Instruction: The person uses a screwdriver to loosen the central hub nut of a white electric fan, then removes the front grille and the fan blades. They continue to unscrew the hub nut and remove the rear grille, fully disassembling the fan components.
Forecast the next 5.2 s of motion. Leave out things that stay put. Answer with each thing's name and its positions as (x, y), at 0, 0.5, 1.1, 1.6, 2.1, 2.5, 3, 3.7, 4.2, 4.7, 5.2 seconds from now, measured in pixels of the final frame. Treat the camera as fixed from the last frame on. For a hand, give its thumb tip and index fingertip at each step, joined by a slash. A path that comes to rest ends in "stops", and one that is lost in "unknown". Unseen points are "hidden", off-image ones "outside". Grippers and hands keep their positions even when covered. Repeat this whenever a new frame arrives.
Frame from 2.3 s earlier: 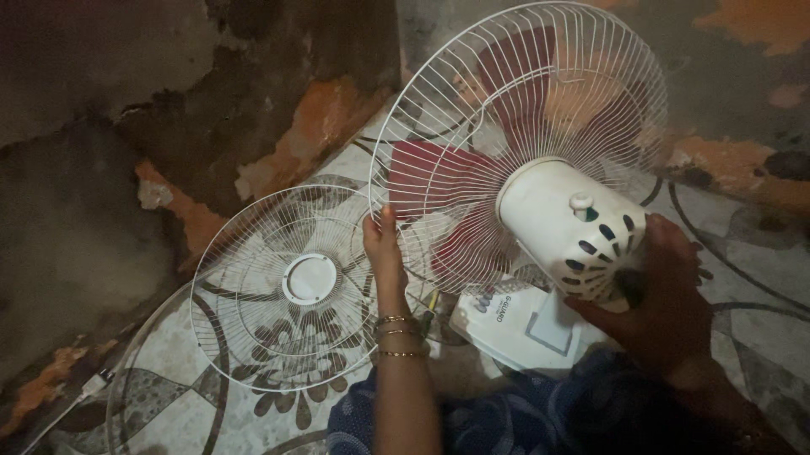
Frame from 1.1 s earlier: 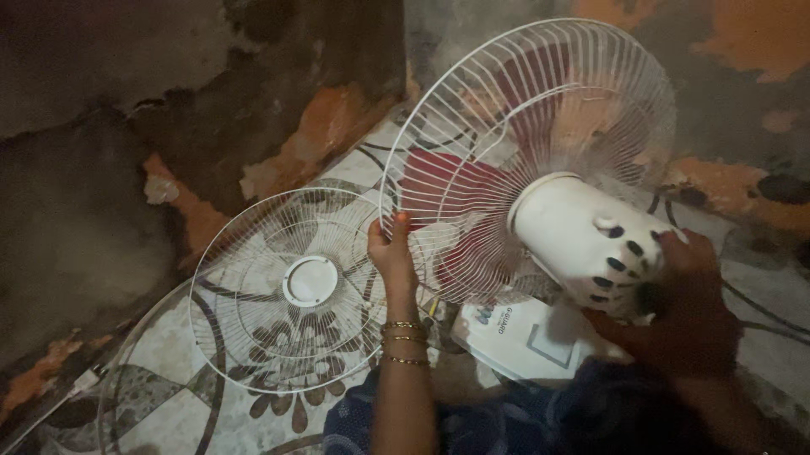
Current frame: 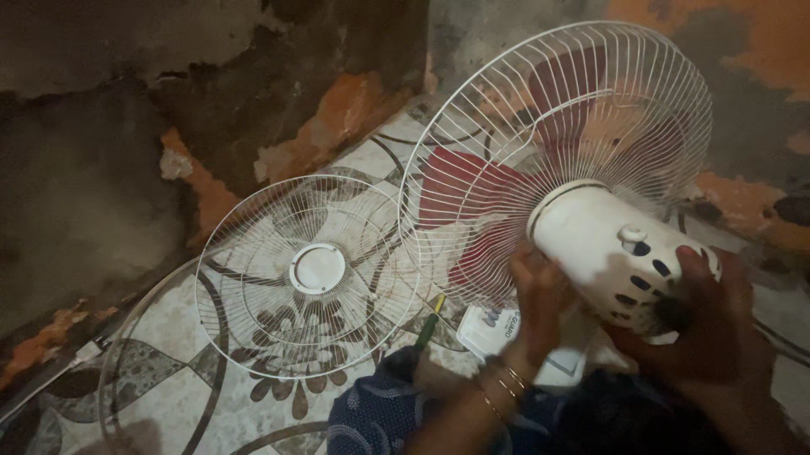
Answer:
large green-handled screwdriver: (672, 313) (763, 270) (616, 194) (617, 188) (719, 186) (668, 309) (693, 308) (689, 295) (675, 302) (702, 283) (784, 258)
left hand: (555, 261)/(535, 245) (553, 245)/(573, 250) (566, 249)/(572, 250) (594, 279)/(579, 252) (547, 240)/(566, 265) (575, 256)/(499, 228) (481, 217)/(398, 181) (479, 217)/(396, 183) (480, 218)/(397, 182) (512, 217)/(432, 192) (556, 243)/(588, 261)
right hand: (617, 325)/(686, 245) (711, 267)/(709, 234) (599, 220)/(595, 203) (585, 214)/(608, 195) (663, 209)/(697, 192) (603, 318)/(694, 237) (626, 333)/(690, 247) (635, 329)/(684, 213) (622, 331)/(669, 238) (651, 328)/(669, 244) (700, 240)/(686, 232)

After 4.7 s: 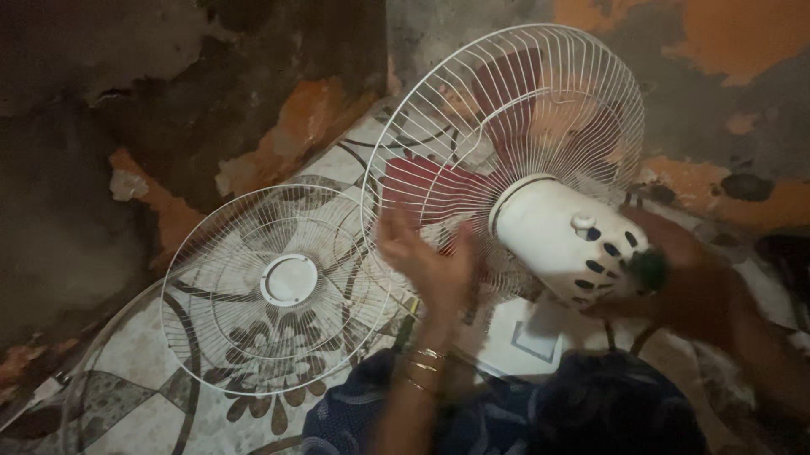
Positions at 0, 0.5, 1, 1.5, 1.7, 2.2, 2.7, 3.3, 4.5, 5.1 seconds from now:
white table fan with red blades: (530, 214) (529, 212) (531, 219) (528, 211) (531, 214) (531, 216) (530, 215) (532, 210) (517, 206) (511, 207)
large green-handled screwdriver: (647, 269) (717, 240) (678, 236) (607, 187) (601, 192) (602, 183) (599, 181) (686, 222) (597, 333) (601, 321)
left hand: (469, 220)/(390, 200) (515, 241)/(547, 256) (519, 245)/(541, 270) (524, 256)/(513, 252) (518, 258)/(504, 242) (531, 254)/(508, 255) (523, 257)/(500, 252) (525, 241)/(501, 254) (575, 233)/(565, 219) (604, 214)/(556, 238)
right hand: (605, 315)/(617, 235) (644, 229)/(634, 222) (648, 227)/(632, 232) (593, 198)/(571, 198) (586, 206)/(577, 204) (580, 187)/(574, 195) (575, 187)/(567, 192) (638, 229)/(633, 203) (621, 288)/(611, 290) (615, 275)/(607, 284)

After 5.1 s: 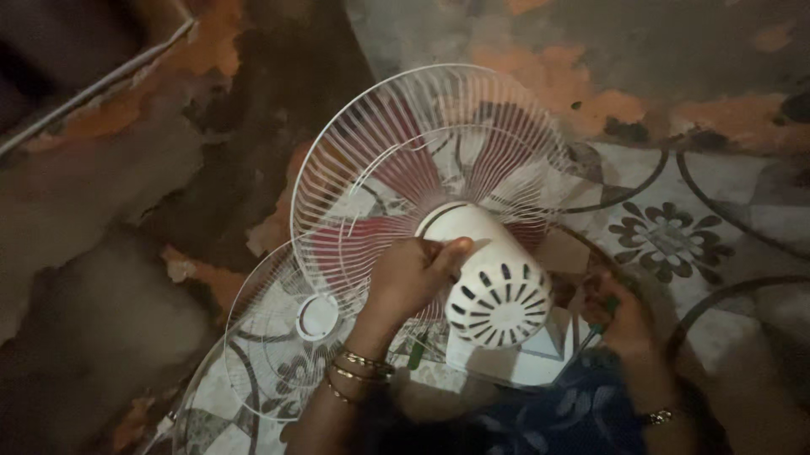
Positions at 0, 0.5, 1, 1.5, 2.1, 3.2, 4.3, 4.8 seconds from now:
white table fan with red blades: (453, 233) (463, 230) (464, 231) (465, 232) (458, 238) (448, 246) (444, 230) (428, 214)
large green-handled screwdriver: (599, 326) (589, 335) (593, 341) (589, 342) (630, 312) (453, 290) (449, 264) (418, 252)
left hand: (471, 248)/(449, 271) (475, 267)/(465, 251) (482, 244)/(450, 278) (469, 274)/(461, 262) (489, 256)/(468, 277) (517, 309)/(460, 265) (493, 293)/(462, 241) (460, 272)/(436, 236)
right hand: (610, 274)/(602, 285) (593, 283)/(583, 285) (598, 284)/(583, 288) (596, 289)/(581, 292) (633, 263)/(611, 266) (467, 272)/(476, 239) (537, 299)/(538, 286) (513, 330)/(498, 305)

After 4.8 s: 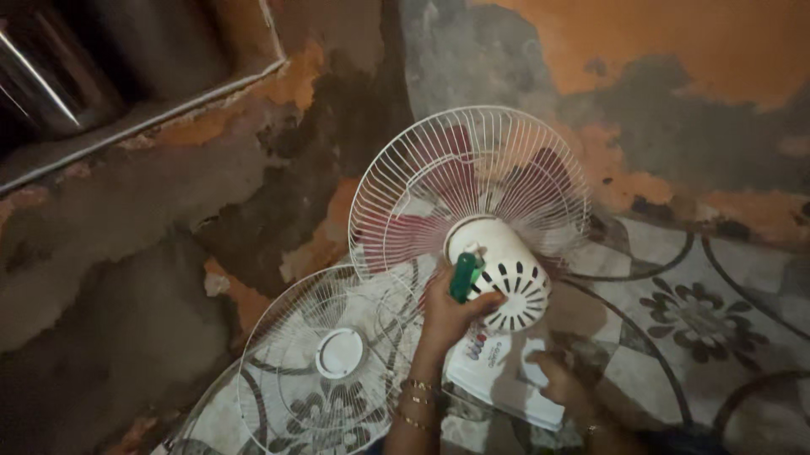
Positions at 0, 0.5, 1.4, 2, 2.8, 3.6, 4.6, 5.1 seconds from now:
white table fan with red blades: (476, 244) (483, 236) (478, 248) (478, 251) (481, 252) (488, 255) stops
large green-handled screwdriver: (464, 277) (465, 291) (479, 291) (476, 293) (406, 241) (409, 236) (410, 233) (438, 292)
left hand: (503, 298)/(481, 265) (508, 290)/(471, 263) (519, 293)/(475, 259) (517, 298)/(480, 265) (417, 256)/(379, 216) (419, 245)/(389, 211) (421, 245)/(396, 213) (459, 277)/(448, 279)
right hand: (537, 375)/(524, 347) (467, 251)/(484, 239) (481, 266)/(489, 252) (480, 267)/(487, 255) (502, 321)/(536, 251) (519, 333)/(536, 255) (512, 334)/(527, 255) (504, 313)/(543, 260)

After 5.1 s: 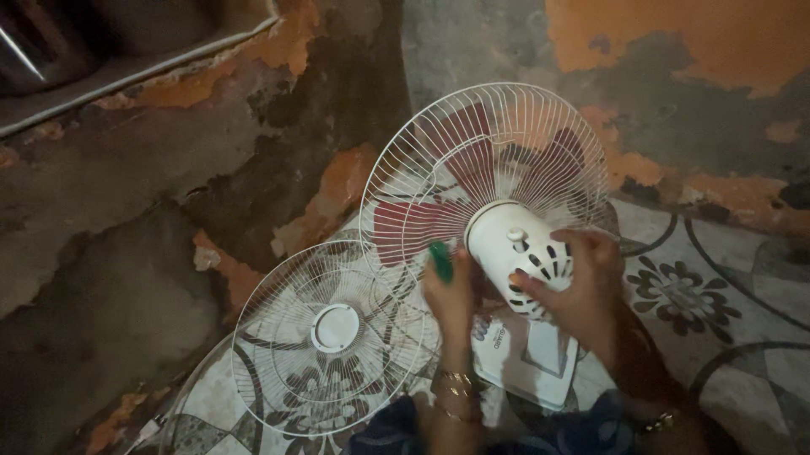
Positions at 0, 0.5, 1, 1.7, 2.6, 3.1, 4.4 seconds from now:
large green-handled screwdriver: (442, 264) (485, 292) (514, 317) (516, 329) (523, 326) (504, 318) (442, 288)
left hand: (464, 249)/(451, 252) (493, 279)/(506, 291) (505, 290)/(534, 295) (492, 293)/(526, 307) (505, 302)/(539, 302) (496, 287)/(514, 299) (444, 290)/(435, 256)
right hand: (513, 285)/(555, 234) (506, 237)/(535, 224) (528, 230)/(532, 212) (492, 235)/(517, 221) (506, 237)/(526, 222) (518, 222)/(530, 206) (527, 294)/(550, 218)

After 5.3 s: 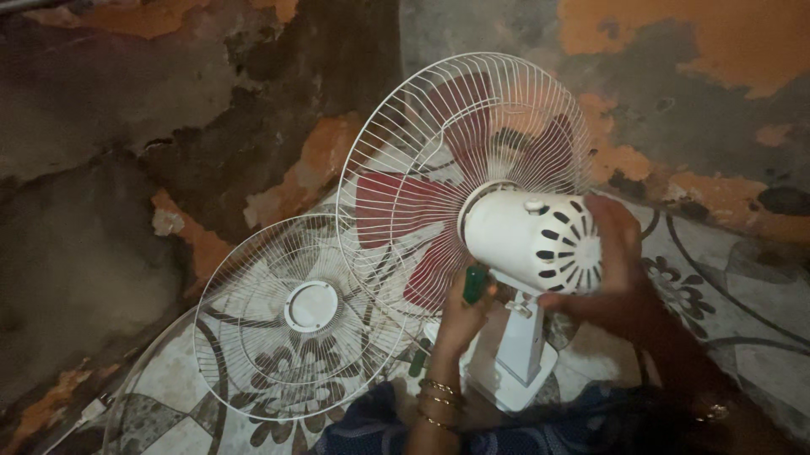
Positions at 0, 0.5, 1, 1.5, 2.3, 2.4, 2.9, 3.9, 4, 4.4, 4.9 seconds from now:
white table fan with red blades: (492, 217) (493, 214) (495, 217) (485, 218) (477, 216) (477, 215) (468, 218) (475, 216) (471, 219) stops
large green-handled screwdriver: (475, 284) (468, 288) (478, 300) (492, 317) (480, 335) (478, 338) (470, 349) stops
left hand: (496, 286)/(487, 266) (494, 283)/(482, 262) (503, 295)/(500, 287) (509, 304)/(496, 296) (528, 315)/(515, 303) (529, 308)/(514, 309) (509, 306)/(503, 309) (506, 294)/(502, 305) (492, 290)/(502, 314) (505, 288)/(505, 312) (495, 287)/(513, 317)
right hand: (542, 301)/(588, 206) (590, 249)/(592, 223) (567, 288)/(561, 278) (554, 319)/(549, 315) (504, 371)/(498, 363) (503, 371)/(500, 366) (503, 376)/(504, 376) (512, 356)/(516, 348) (523, 335)/(540, 324) (515, 315)/(534, 289) (520, 317)/(533, 294)

